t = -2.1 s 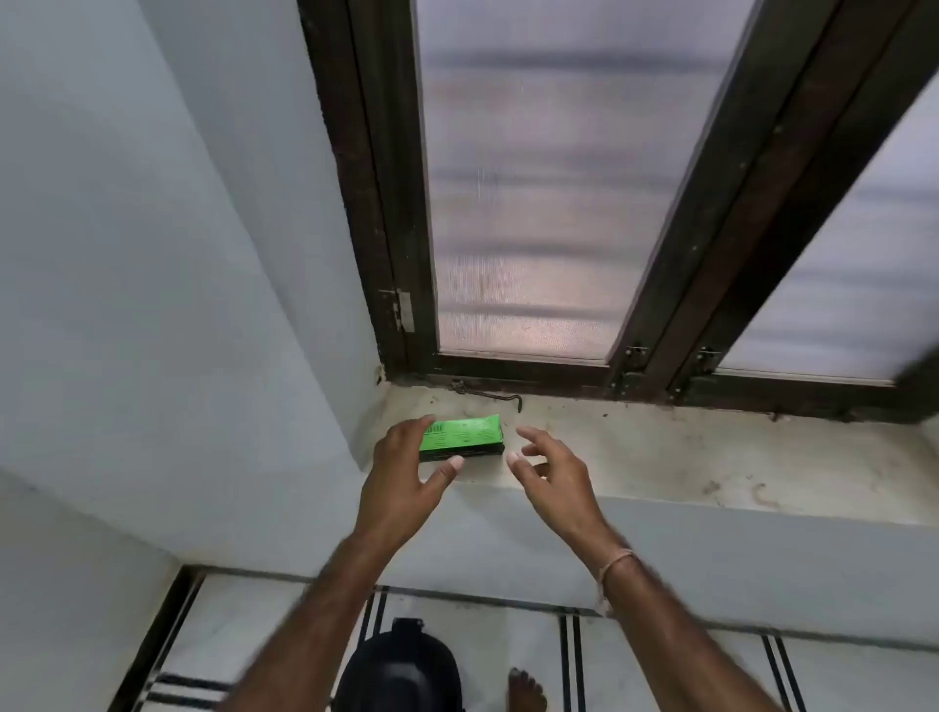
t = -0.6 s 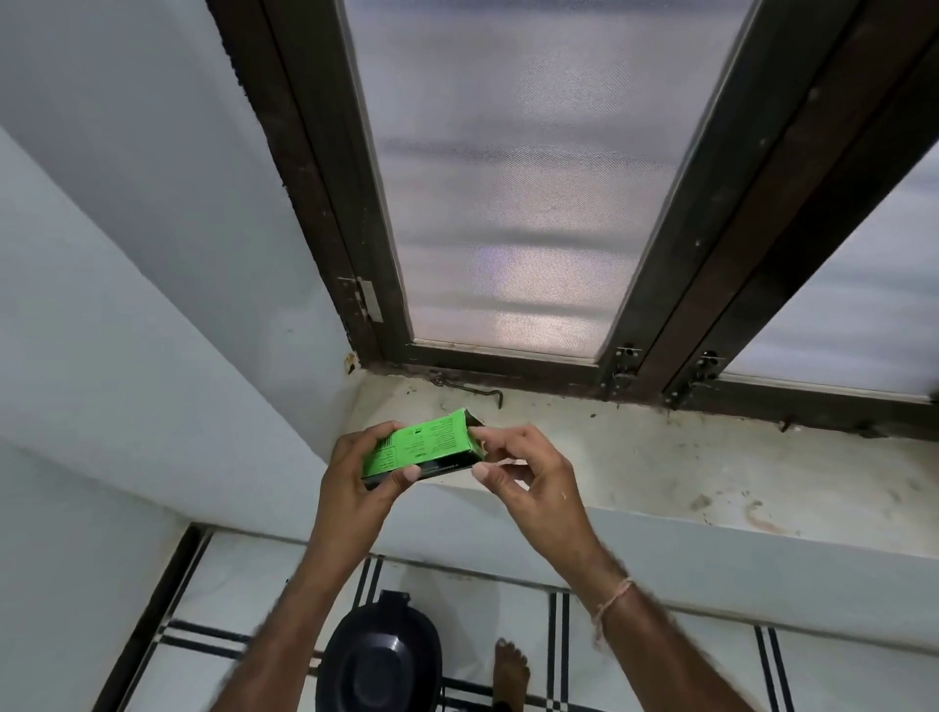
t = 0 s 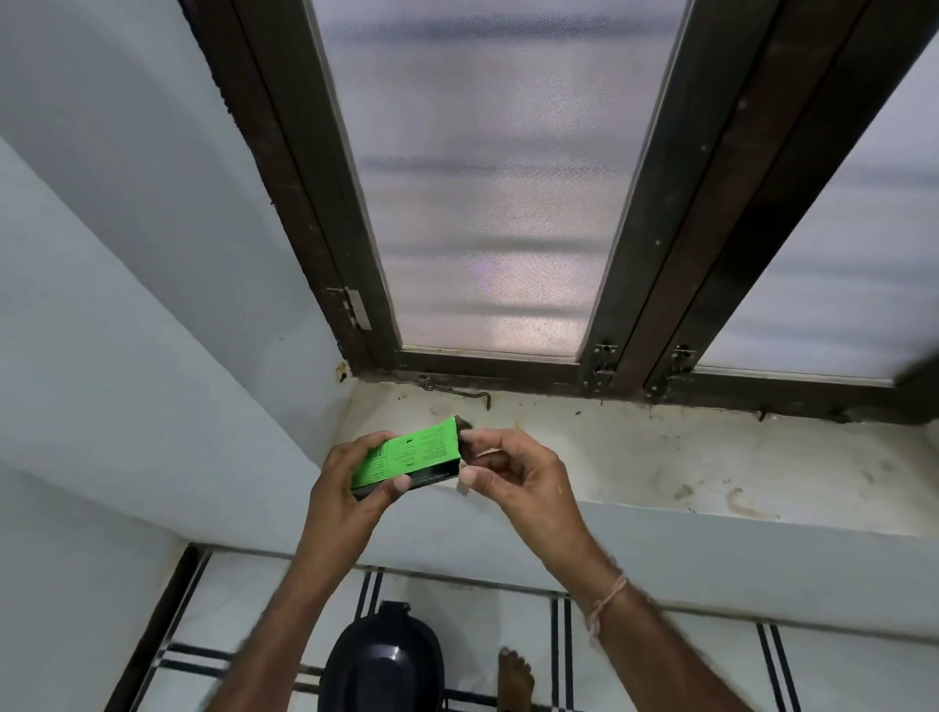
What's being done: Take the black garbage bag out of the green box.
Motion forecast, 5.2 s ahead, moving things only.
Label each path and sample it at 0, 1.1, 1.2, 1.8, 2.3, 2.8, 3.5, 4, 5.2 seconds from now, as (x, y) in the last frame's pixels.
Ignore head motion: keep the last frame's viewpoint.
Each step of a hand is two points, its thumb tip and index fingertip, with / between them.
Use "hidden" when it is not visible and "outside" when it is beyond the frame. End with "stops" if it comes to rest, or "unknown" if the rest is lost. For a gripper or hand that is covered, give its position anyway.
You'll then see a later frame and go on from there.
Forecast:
green cardboard box: (408, 458) (403, 476) (403, 474) (413, 453) (412, 430) stops
roll of black garbage bags: hidden hidden hidden (479, 449) (525, 423) (459, 421) (418, 518) (404, 540) (401, 553)
black garbage bag: hidden hidden hidden hidden hidden hidden (464, 491) (455, 519) (461, 520)
left hand: (404, 479)/(394, 436) (401, 498)/(402, 455) (403, 495)/(401, 452) (408, 472)/(406, 431) (407, 451)/(407, 405) (428, 432)/(403, 416) (432, 464)/(441, 469) (415, 476)/(433, 483) (407, 482)/(427, 489)
right hand: (461, 470)/(463, 434) (461, 465)/(457, 462) (455, 463)/(458, 461) (468, 442)/(468, 428) (540, 425)/(539, 414) (474, 426)/(476, 413) (482, 442)/(469, 452) (446, 461)/(450, 491) (479, 453)/(457, 467)

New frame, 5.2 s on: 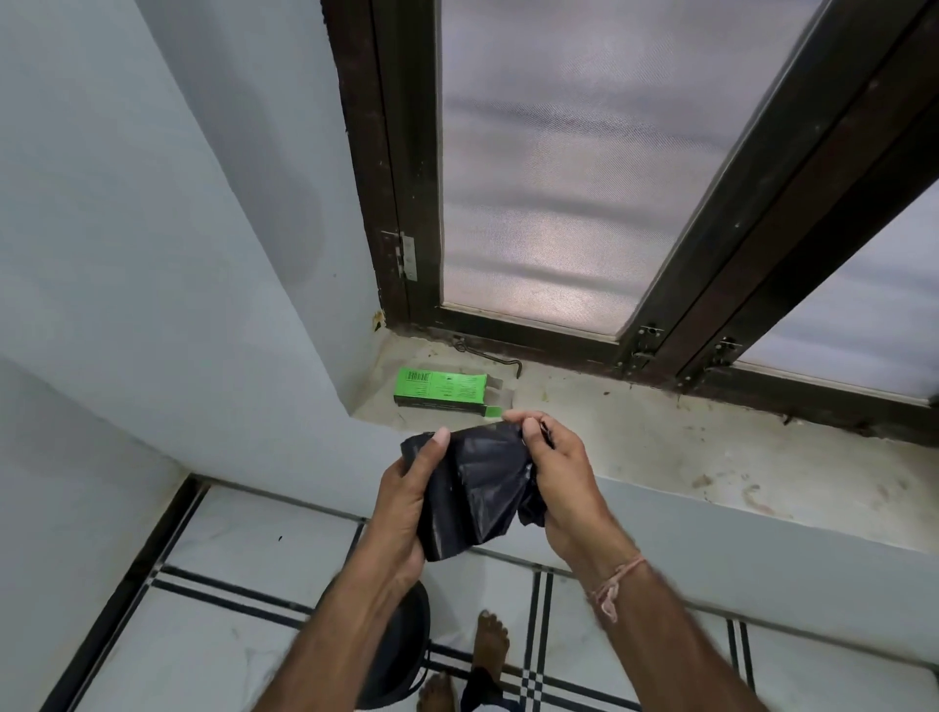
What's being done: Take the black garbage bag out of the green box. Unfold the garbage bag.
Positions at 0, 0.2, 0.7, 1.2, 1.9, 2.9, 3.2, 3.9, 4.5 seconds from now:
roll of black garbage bags: (437, 499) (442, 500) (441, 499) (445, 503) (446, 503) (451, 497) (432, 492) (432, 478) (534, 410)
black garbage bag: (499, 476) (496, 499) (496, 500) (500, 495) (502, 493) (496, 477) (512, 479) (505, 497) (561, 467)
left hand: (451, 432)/(465, 443) (455, 434)/(470, 445) (457, 441)/(469, 450) (455, 441)/(469, 450) (457, 438)/(475, 447) (447, 437)/(464, 447) (416, 433)/(431, 442) (414, 423)/(425, 433) (467, 379)/(432, 354)
right hand: (524, 414)/(499, 424) (477, 439)/(486, 467) (468, 445)/(471, 454) (476, 439)/(473, 454) (488, 443)/(479, 449) (492, 424)/(484, 438) (515, 416)/(509, 426) (460, 456)/(462, 443) (551, 414)/(548, 402)

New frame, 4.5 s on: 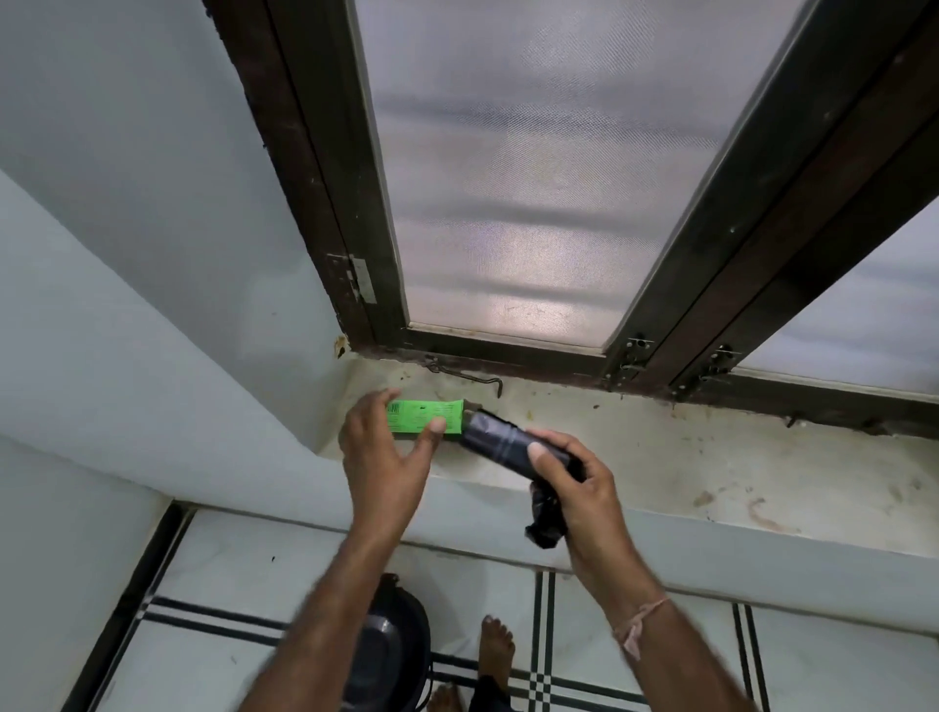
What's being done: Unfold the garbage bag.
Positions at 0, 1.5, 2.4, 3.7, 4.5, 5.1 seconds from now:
green cardboard box: (418, 418) (433, 446) (440, 471) (462, 483) (457, 468) (438, 424)
roll of black garbage bags: (514, 446) (488, 422) hidden hidden hidden hidden
black garbage bag: (547, 511) (534, 464) (558, 515) (538, 503) (539, 487) (514, 475)
left hand: (438, 415)/(398, 387) (451, 471)/(427, 424) (457, 500)/(437, 448) (476, 510)/(463, 455) (470, 492)/(454, 444) (445, 456)/(422, 397)
right hand: (533, 451)/(529, 435) (515, 422)/(518, 402) (514, 459)/(528, 422) (507, 459)/(512, 469) (511, 457)/(508, 441) (492, 431)/(489, 424)

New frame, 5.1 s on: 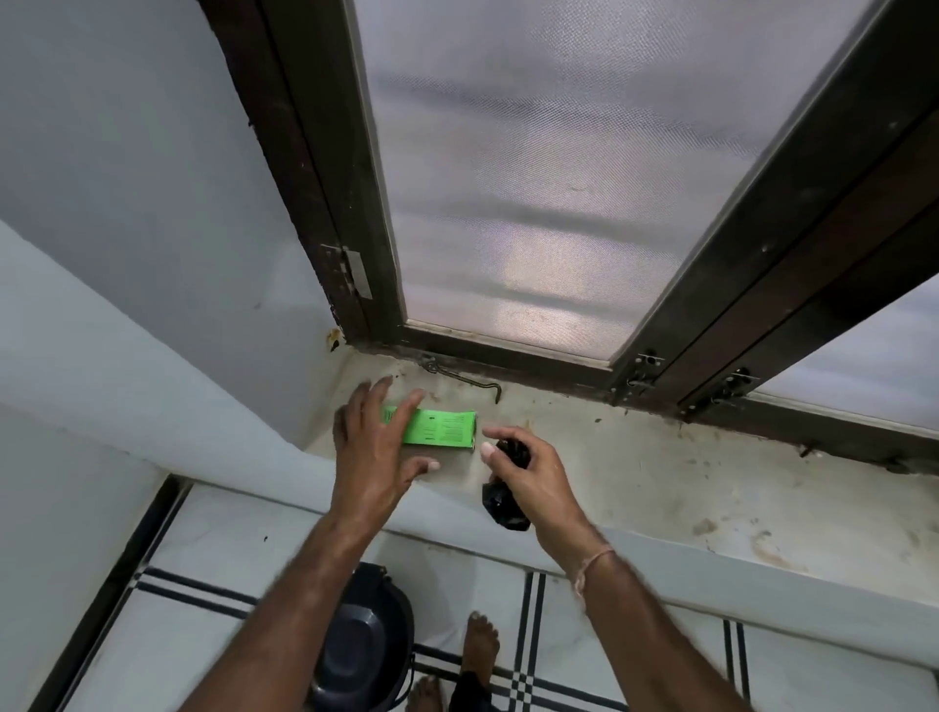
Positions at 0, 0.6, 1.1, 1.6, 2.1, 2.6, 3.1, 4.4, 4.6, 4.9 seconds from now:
black garbage bag: (505, 490) (357, 589) outside outside outside outside outside outside outside outside
left hand: (435, 463)/(415, 399) (346, 548)/(366, 543) outside outside outside outside outside outside outside outside
right hand: (485, 442)/(482, 434) (363, 514)/(331, 535) outside outside outside outside outside outside outside outside

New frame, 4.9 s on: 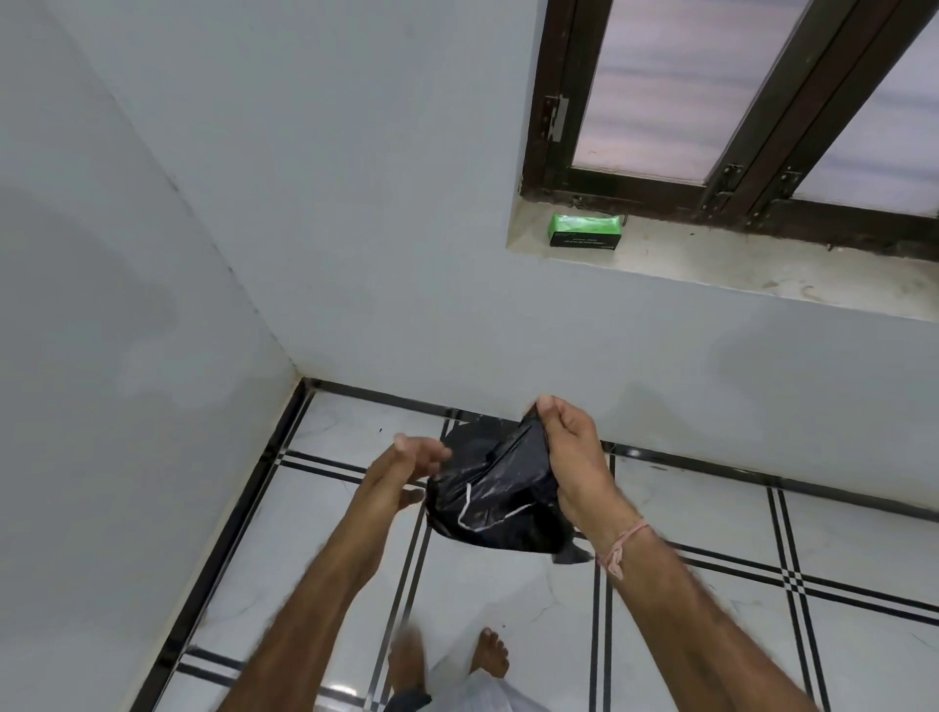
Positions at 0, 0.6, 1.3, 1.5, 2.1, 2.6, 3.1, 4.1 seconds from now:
black garbage bag: (502, 489) (488, 471) (484, 459) (471, 451) (481, 479) (463, 480) (466, 471) (433, 467)
left hand: (410, 434)/(450, 458) (494, 443)/(496, 444) (428, 429)/(455, 436) (389, 439)/(422, 442) (439, 489)/(449, 468) (367, 435)/(417, 452) (352, 462)/(377, 470) (328, 456)/(347, 450)
right hand: (541, 396)/(525, 421) (517, 398)/(522, 410) (527, 412)/(507, 427) (549, 431)/(532, 426) (551, 433)/(552, 436) (536, 446)/(528, 451) (549, 428)/(528, 412) (539, 395)/(508, 418)

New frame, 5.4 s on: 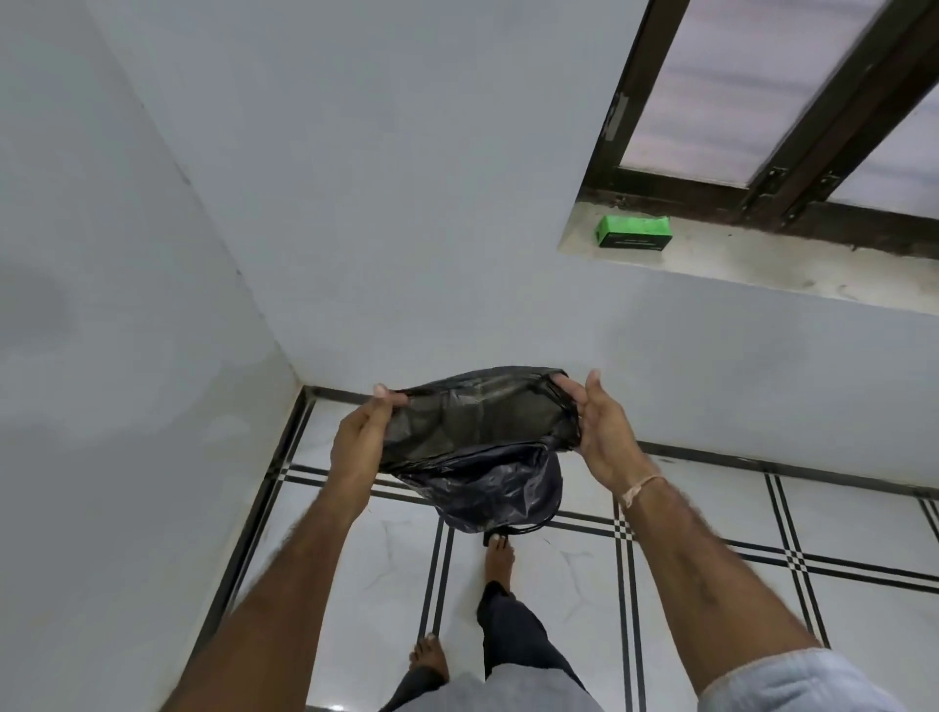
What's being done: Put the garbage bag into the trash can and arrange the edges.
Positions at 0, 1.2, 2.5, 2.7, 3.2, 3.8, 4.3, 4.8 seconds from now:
black garbage bag: (478, 443) (519, 472) (522, 451) (516, 458) stops
left hand: (384, 380)/(413, 400) (482, 454)/(495, 488) (495, 427)/(479, 416) (501, 440)/(482, 426) (510, 457)/(487, 439) (475, 437)/(471, 435) (466, 430)/(469, 455) (462, 464)/(468, 465)
right hand: (589, 372)/(550, 383) (583, 478)/(555, 488) (594, 443)/(567, 441) (573, 440)/(547, 439) (546, 438)/(531, 444) (556, 447)/(553, 437) (553, 456)/(548, 456) (562, 474)/(559, 477)

